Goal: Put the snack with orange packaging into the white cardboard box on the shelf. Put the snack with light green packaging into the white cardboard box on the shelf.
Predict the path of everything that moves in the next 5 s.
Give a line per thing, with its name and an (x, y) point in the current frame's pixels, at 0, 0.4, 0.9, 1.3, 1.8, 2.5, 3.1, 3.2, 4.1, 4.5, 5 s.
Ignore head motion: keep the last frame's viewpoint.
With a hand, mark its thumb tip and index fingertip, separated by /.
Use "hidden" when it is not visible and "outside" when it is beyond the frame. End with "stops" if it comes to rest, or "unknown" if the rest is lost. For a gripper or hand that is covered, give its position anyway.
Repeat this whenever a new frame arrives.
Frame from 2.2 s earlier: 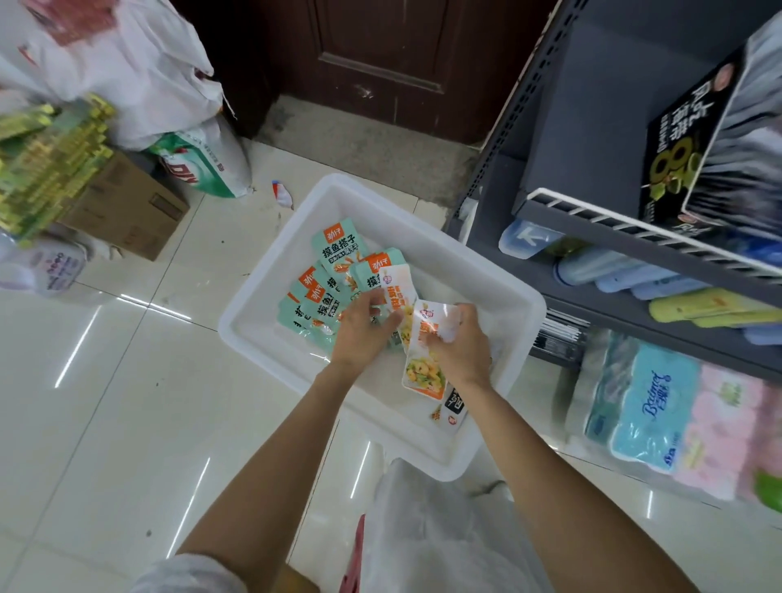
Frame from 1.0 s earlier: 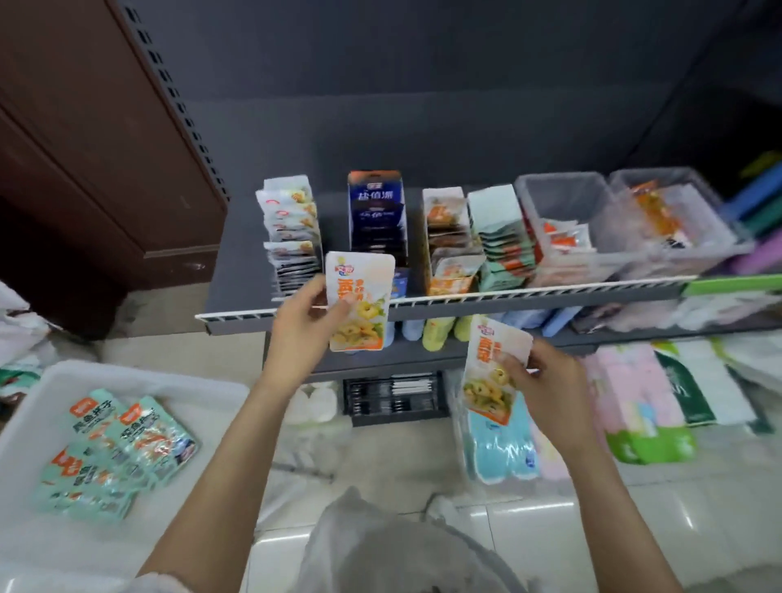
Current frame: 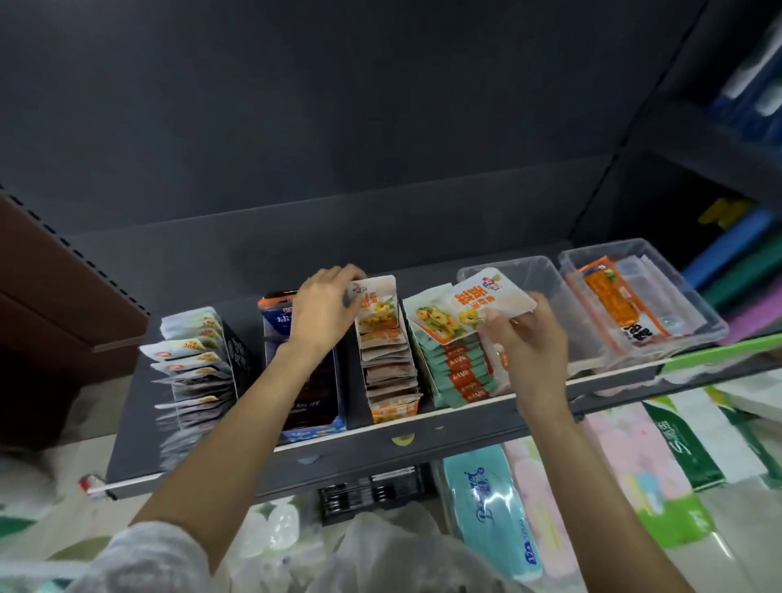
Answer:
orange and white snack packet: (470, 306) (389, 296) (376, 308) (376, 333) hidden hidden hidden hidden hidden hidden hidden
light green snack packet: hidden hidden hidden hidden hidden hidden outside outside outside outside (328, 358)
light green snack packet: outside outside outside outside outside outside outside outside outside outside (469, 508)
left hand: (360, 292)/(359, 279) (346, 304)/(355, 297) (352, 298)/(359, 291) (347, 314)/(347, 314) outside outside outside outside outside outside (308, 380)/(295, 356)
right hand: (488, 309)/(498, 301) (410, 292)/(409, 288) (410, 329)/(393, 319) (409, 332)/(401, 308) outside outside outside outside outside outside (512, 521)/(520, 513)

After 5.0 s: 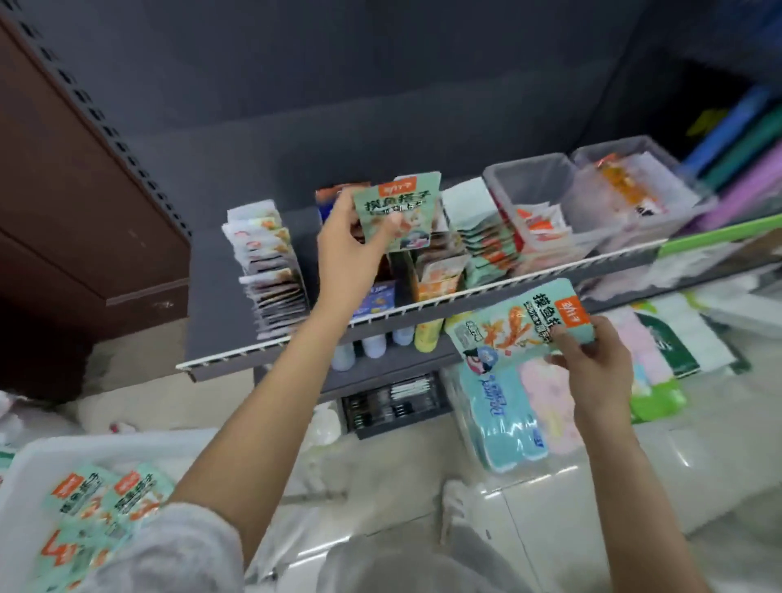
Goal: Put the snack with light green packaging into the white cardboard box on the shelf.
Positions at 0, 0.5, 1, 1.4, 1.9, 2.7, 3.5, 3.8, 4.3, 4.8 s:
light green snack packet: (398, 213) (469, 175) (476, 203) (477, 226) hidden hidden hidden hidden hidden hidden
light green snack packet: (519, 325) (612, 212) (603, 164) (517, 152) (465, 201) hidden hidden hidden hidden hidden
light green snack packet: (67, 502) (67, 502) (67, 502) (67, 502) (67, 502) (67, 502) (67, 502) (67, 502) (67, 502) (111, 533)
light green snack packet: hidden hidden hidden hidden hidden (145, 510) (145, 510) (128, 523) (172, 520) (180, 535)
left hand: (395, 214)/(382, 196) (472, 159)/(459, 158) (472, 196)/(474, 194) (480, 222)/(471, 211) (476, 219)/(474, 215) (331, 331)/(326, 329) (63, 558)/(37, 542) (90, 533)/(71, 521) (98, 523)/(88, 507) (88, 520)/(87, 512)
right hand: (556, 327)/(562, 318) (643, 221)/(654, 214) (637, 174)/(643, 166) (548, 142)/(546, 136) (485, 187)/(477, 187) (408, 298)/(390, 301) (124, 515)/(144, 477) (118, 528)/(129, 483) (157, 521)/(186, 486) (167, 525)/(187, 498)

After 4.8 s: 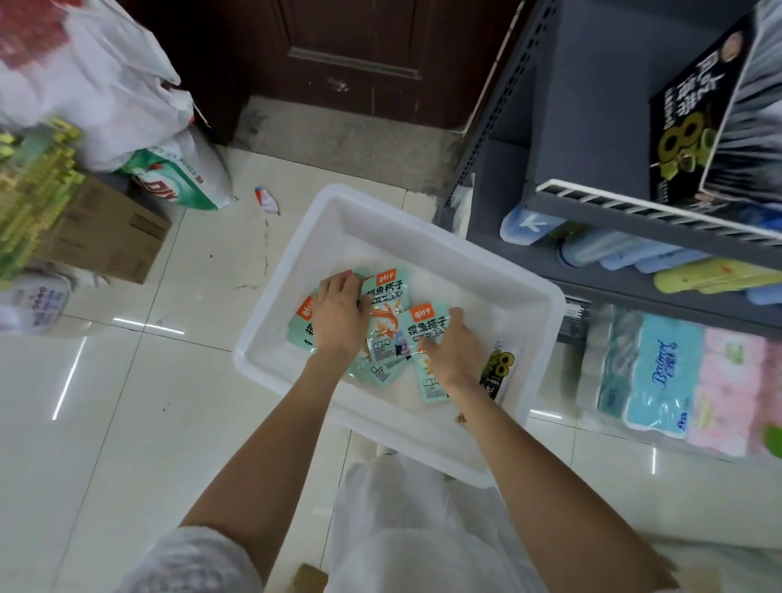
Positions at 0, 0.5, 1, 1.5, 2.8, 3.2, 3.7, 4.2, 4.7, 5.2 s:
light green snack packet: (386, 315) (432, 326) outside outside outside hidden hidden hidden hidden hidden
light green snack packet: (429, 347) (570, 375) outside outside outside outside outside hidden hidden hidden
left hand: (364, 291)/(356, 281) (442, 281)/(410, 274) outside outside outside outside outside (606, 411)/(612, 399) (336, 338)/(312, 311) (370, 342)/(357, 289)
right hand: (423, 333)/(445, 317) (593, 374)/(641, 341) outside outside outside outside outside (729, 395)/(702, 386) (430, 341)/(429, 315) (392, 342)/(415, 294)

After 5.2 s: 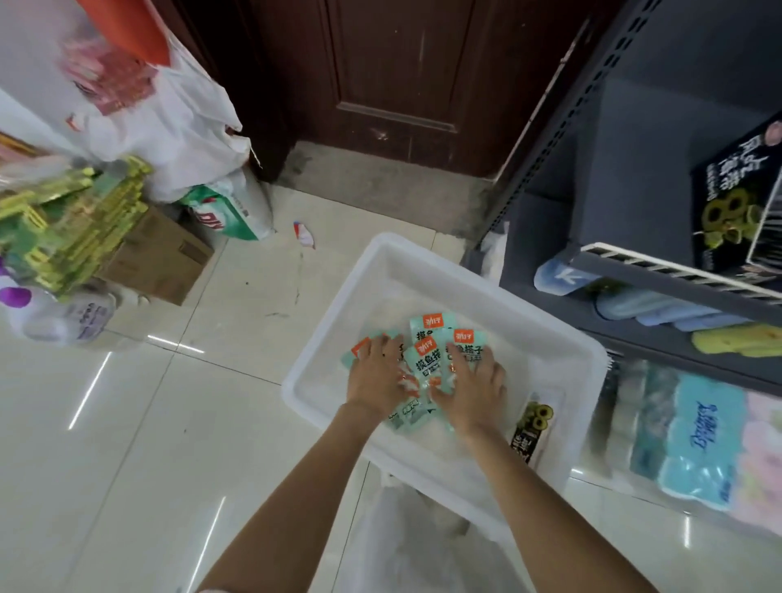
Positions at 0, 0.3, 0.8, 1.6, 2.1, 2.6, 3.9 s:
bunch of light green snack packets: (424, 367) (436, 367) (448, 375) (542, 380) outside outside outside
left hand: (407, 384)/(397, 330) (400, 376)/(384, 328) (402, 371)/(394, 339) (449, 297)/(446, 310) outside outside outside
right hand: (428, 385)/(453, 339) (438, 391)/(487, 343) (460, 382)/(513, 349) (560, 400)/(588, 378) outside outside outside

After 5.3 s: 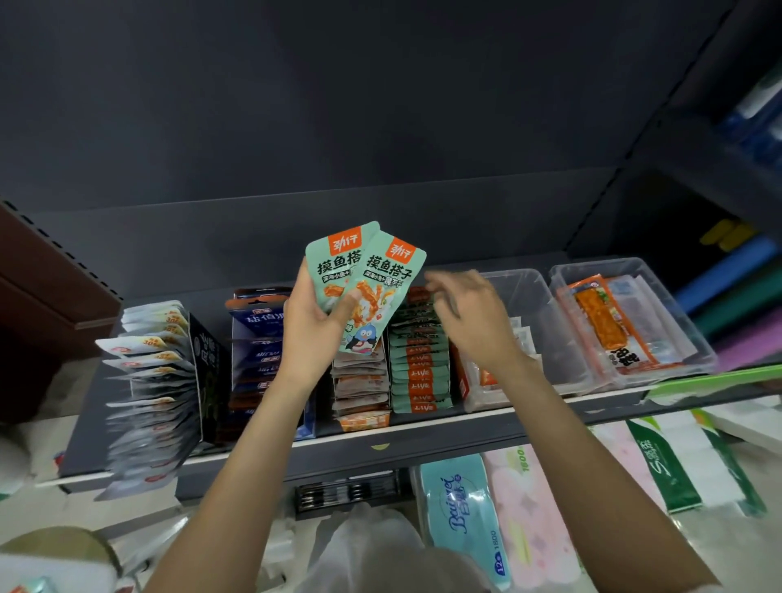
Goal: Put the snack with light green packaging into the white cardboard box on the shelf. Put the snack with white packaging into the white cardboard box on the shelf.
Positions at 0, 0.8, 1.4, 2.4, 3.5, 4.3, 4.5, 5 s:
bunch of light green snack packets: (364, 284) (350, 243) (419, 297) (408, 331) hidden hidden hidden hidden
left hand: (359, 288)/(342, 256) (341, 240)/(337, 221) (412, 291)/(410, 281) (344, 345)/(348, 340) outside outside outside outside
right hand: (435, 290)/(426, 267) (472, 312)/(468, 307) (452, 315)/(447, 311) (436, 358)/(430, 335) outside outside outside outside

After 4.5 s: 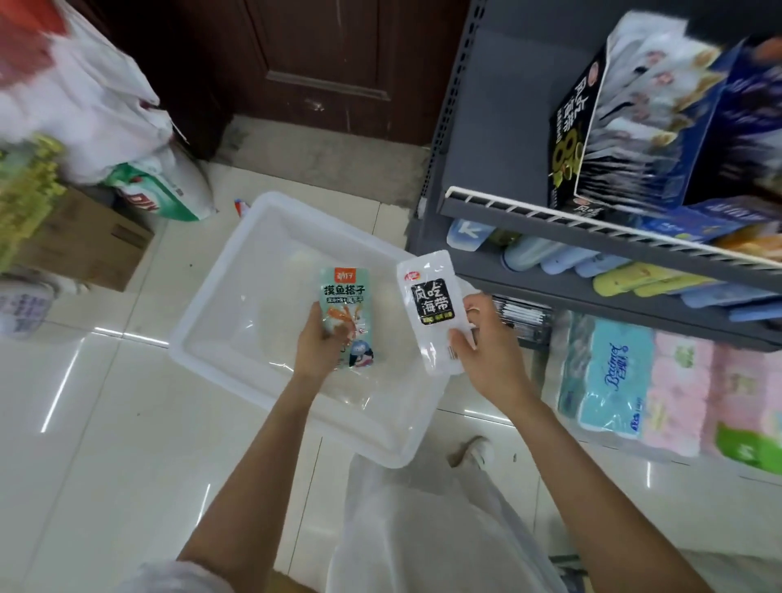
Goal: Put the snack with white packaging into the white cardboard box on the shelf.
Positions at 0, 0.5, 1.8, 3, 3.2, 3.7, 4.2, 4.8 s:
light green snack packet: (346, 317) (511, 304) outside hidden hidden hidden hidden hidden
white and black seaweed snack packet: (436, 312) (628, 334) outside outside outside (734, 28) (676, 70) hidden
left hand: (346, 328)/(338, 307) (507, 300)/(517, 288) outside outside (701, 125)/(694, 86) (669, 76)/(663, 67) (688, 61)/(677, 51) outside
right hand: (453, 330)/(456, 307) (632, 327)/(624, 321) outside outside outside outside (699, 48)/(675, 49) outside

